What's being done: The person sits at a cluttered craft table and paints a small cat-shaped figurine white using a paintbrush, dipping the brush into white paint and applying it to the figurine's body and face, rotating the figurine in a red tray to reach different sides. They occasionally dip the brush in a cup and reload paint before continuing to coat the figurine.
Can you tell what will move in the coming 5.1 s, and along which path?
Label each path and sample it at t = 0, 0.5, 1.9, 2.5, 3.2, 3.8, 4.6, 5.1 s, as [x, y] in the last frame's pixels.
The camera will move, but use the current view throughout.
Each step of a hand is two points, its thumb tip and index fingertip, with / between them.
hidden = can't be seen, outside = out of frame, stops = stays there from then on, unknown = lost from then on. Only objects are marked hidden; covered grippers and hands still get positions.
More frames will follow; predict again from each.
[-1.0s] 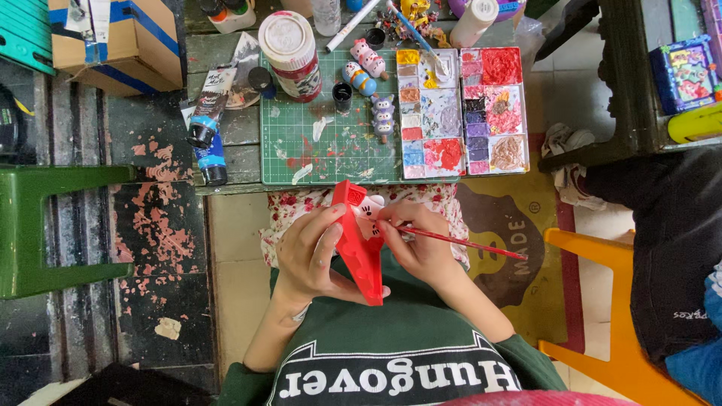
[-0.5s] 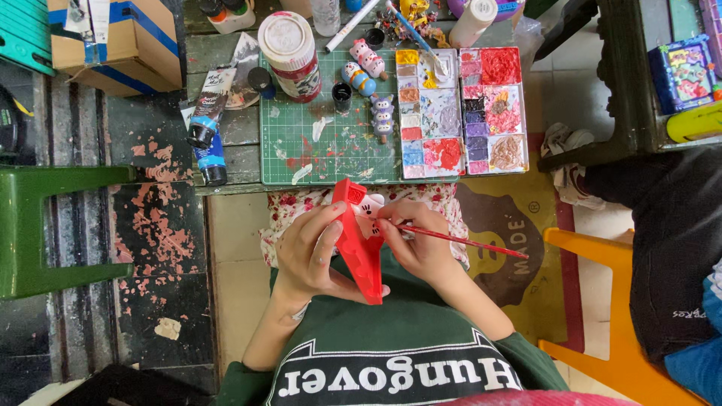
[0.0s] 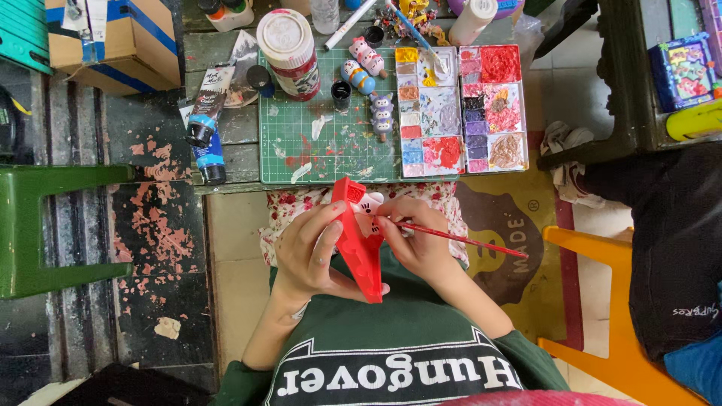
red tray-shaped holder with white cat figurine: [359, 236] [359, 232] [291, 199] [313, 198] [289, 188] [283, 191] [282, 200] [260, 212]
thin red paintbrush: [453, 237] [470, 226] [523, 149] [518, 180] [553, 194] [546, 192] [543, 187] [523, 191]
left hand: [391, 282]/[338, 221] [391, 282]/[331, 214] [329, 254]/[228, 165] [351, 243]/[260, 168] [329, 220]/[240, 161] [286, 226]/[242, 163] [214, 217]/[267, 180] [207, 244]/[250, 184]
right hand: [383, 219]/[395, 215] [404, 211]/[418, 209] [484, 141]/[485, 141] [482, 158]/[483, 155] [532, 168]/[534, 165] [526, 170]/[527, 167] [515, 164]/[521, 162] [491, 172]/[497, 171]

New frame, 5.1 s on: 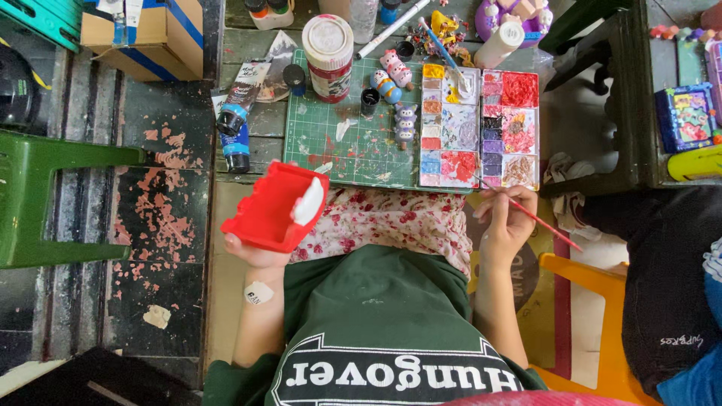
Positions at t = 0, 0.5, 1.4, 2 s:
red tray-shaped holder with white cat figurine: [278, 209] [289, 209] [343, 206] [347, 206]
thin red paintbrush: [530, 215] [502, 130] [450, 213] [458, 206]
left hand: [224, 234]/[271, 181] [233, 204]/[287, 189] [284, 195]/[342, 182] [281, 193]/[362, 180]
right hand: [501, 194]/[506, 194] [467, 130]/[473, 130] [405, 209]/[411, 208] [410, 200]/[415, 199]

